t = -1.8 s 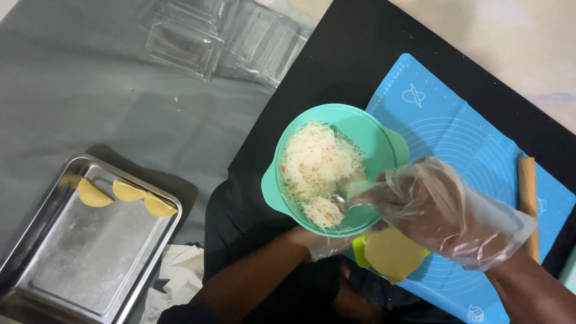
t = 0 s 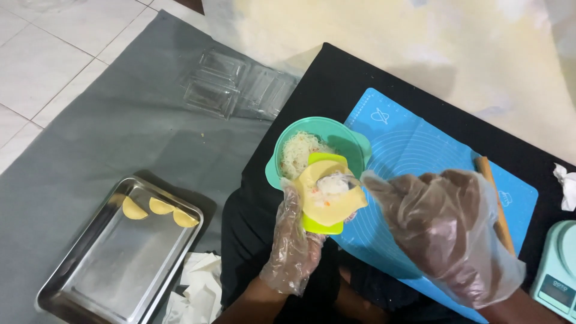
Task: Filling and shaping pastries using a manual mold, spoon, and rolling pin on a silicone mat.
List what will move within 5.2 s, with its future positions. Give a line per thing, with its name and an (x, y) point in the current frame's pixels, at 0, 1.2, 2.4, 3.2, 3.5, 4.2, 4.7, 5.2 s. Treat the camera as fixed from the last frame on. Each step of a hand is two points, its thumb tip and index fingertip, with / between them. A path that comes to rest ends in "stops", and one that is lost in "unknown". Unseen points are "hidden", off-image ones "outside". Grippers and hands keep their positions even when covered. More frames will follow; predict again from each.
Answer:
metal spoon: (353, 183) (324, 162) (332, 167) stops
lime green pastry mold: (325, 194) (324, 211) (396, 201) (409, 200) (416, 203) (408, 200) (404, 192) (395, 206)
yellow pastry dough wrapper: (328, 193) (327, 210) (404, 189) (439, 191) (434, 189) (420, 187) (415, 178) (404, 189)
left hand: (325, 208)/(294, 192) (286, 202)/(315, 187) (402, 192)/(394, 183) (431, 203)/(412, 176) (441, 212)/(429, 190) (429, 210)/(419, 187) (427, 209)/(415, 184) (429, 204)/(416, 188)
right hand: (427, 215)/(407, 188) (349, 161)/(350, 158) (409, 215)/(411, 210) (423, 201)/(425, 193) (423, 205)/(424, 193) (441, 180)/(417, 194) (444, 173)/(419, 182) (435, 183)/(406, 192)

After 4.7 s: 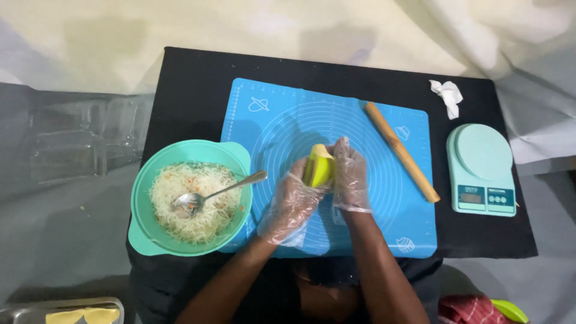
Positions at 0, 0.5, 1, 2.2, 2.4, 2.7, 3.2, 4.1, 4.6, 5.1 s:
lime green pastry mold: (319, 169) (317, 187) (318, 182) (318, 184) (318, 184) (319, 183) (321, 193) (327, 204) (330, 180) (330, 184)
yellow pastry dough wrapper: (320, 153) (314, 169) (307, 165) hidden hidden hidden hidden hidden (332, 165) (329, 171)
left hand: (338, 182)/(321, 160) (338, 177)/(322, 164) (331, 175)/(311, 161) (337, 179)/(323, 162) (332, 179)/(318, 167) (328, 176)/(314, 166) (327, 177)/(315, 170) (336, 192)/(326, 192) (335, 177)/(322, 168) (327, 181)/(326, 178)
right hand: (340, 137)/(325, 154) (337, 151)/(319, 169) (336, 153)/(323, 171) (328, 164)/(330, 165) (327, 162)/(327, 171) (330, 158)/(328, 169) (326, 162)/(329, 180) (333, 164)/(334, 178) (345, 169)/(334, 177) (338, 170)/(340, 181)

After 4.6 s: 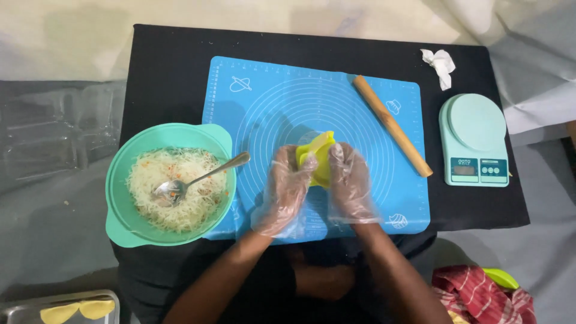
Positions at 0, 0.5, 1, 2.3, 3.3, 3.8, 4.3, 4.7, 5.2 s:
lime green pastry mold: (318, 159) (319, 164) (312, 153) (303, 147) (305, 149) (331, 199) (337, 185) (332, 189) (337, 182)
yellow pastry dough wrapper: (320, 143) (317, 150) hidden hidden hidden hidden (347, 176) (343, 180) (339, 176)
strip of excess dough: hidden hidden (333, 167) (291, 182) (298, 176) (305, 209) (361, 181) (355, 183) (363, 182)
left hand: (322, 154)/(309, 147) (314, 160)/(315, 157) (296, 146)/(297, 150) (288, 137)/(297, 140) (295, 141)/(296, 139) (332, 175)/(325, 174) (320, 168)/(319, 161) (313, 169)/(305, 143) (325, 201)/(306, 129)
right hand: (333, 147)/(323, 156) (327, 149)/(330, 160) (340, 160)/(344, 141) (297, 199)/(296, 190) (328, 168)/(328, 171) (333, 181)/(327, 163) (354, 189)/(365, 166) (345, 191)/(358, 169) (359, 195)/(366, 171)

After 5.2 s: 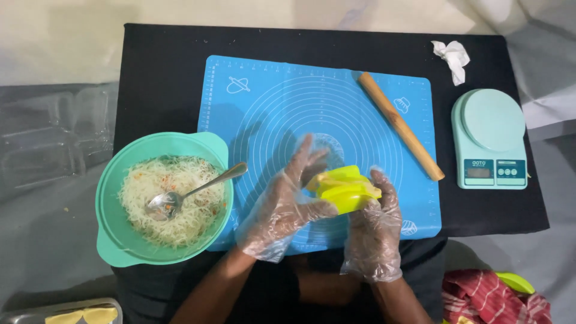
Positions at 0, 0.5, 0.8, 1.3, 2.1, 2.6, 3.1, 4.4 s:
lime green pastry mold: (343, 190) (339, 192) (339, 209) (330, 201) (339, 199) (407, 238) (450, 269) (468, 302)
strip of excess dough: (371, 190) (328, 177) (346, 192) (333, 180) (373, 208) (434, 260) hidden hidden
red checked cloth: (493, 299) (493, 299) (493, 299) (493, 299) (493, 299) (493, 299) (493, 299) (504, 307)
left hand: (330, 214)/(308, 136) (320, 192)/(331, 170) (347, 217)/(345, 172) (336, 208)/(320, 142) (341, 194)/(336, 166) (413, 225)/(401, 202) (447, 254)/(434, 237) (468, 289)/(463, 268)
right hand: (366, 201)/(374, 175) (363, 210)/(370, 180) (337, 198)/(340, 184) (344, 184)/(340, 181) (367, 216)/(372, 190) (419, 260)/(426, 253) outside outside/(496, 319)

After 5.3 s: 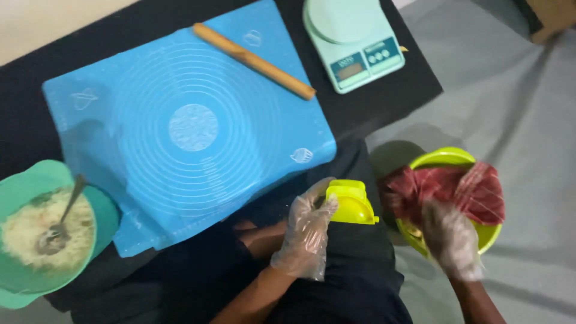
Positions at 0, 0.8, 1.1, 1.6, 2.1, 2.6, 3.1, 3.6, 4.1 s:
lime green pastry mold: (350, 202) (212, 169) (202, 156) (182, 142) (201, 144) (208, 134) (205, 133) (207, 136) (204, 128)
red checked cloth: (443, 191) (422, 197) stops
left hand: (336, 197)/(333, 177) (214, 161)/(201, 148) (185, 150)/(177, 145) (175, 138)/(169, 140) (169, 135)/(129, 124) (191, 114)/(188, 124) (175, 121)/(194, 137) (193, 123)/(197, 130) (173, 124)/(191, 132)
right hand: (420, 209)/(422, 204) (202, 134)/(215, 142) (187, 124)/(201, 129) (166, 107)/(165, 103) (213, 124)/(226, 124) (205, 84)/(212, 114) (224, 79)/(213, 108) (200, 90)/(215, 116) (201, 99)/(209, 108)

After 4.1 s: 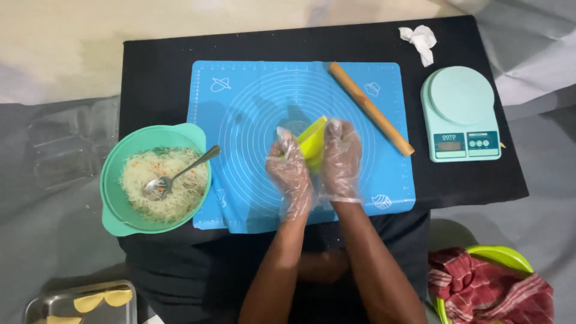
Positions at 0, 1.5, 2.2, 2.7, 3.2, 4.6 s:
lime green pastry mold: (312, 143) (314, 163) (314, 165) (314, 155) (322, 169) (284, 206)
left hand: (291, 130)/(295, 141) (298, 138)/(304, 159) (297, 150)/(309, 130) (294, 148)/(299, 139) (313, 163)/(303, 149) (267, 196)/(281, 185)
right hand: (330, 121)/(322, 128) (317, 129)/(317, 149) (326, 136)/(335, 134) (321, 152)/(331, 143) (348, 142)/(333, 139) (286, 229)/(288, 196)

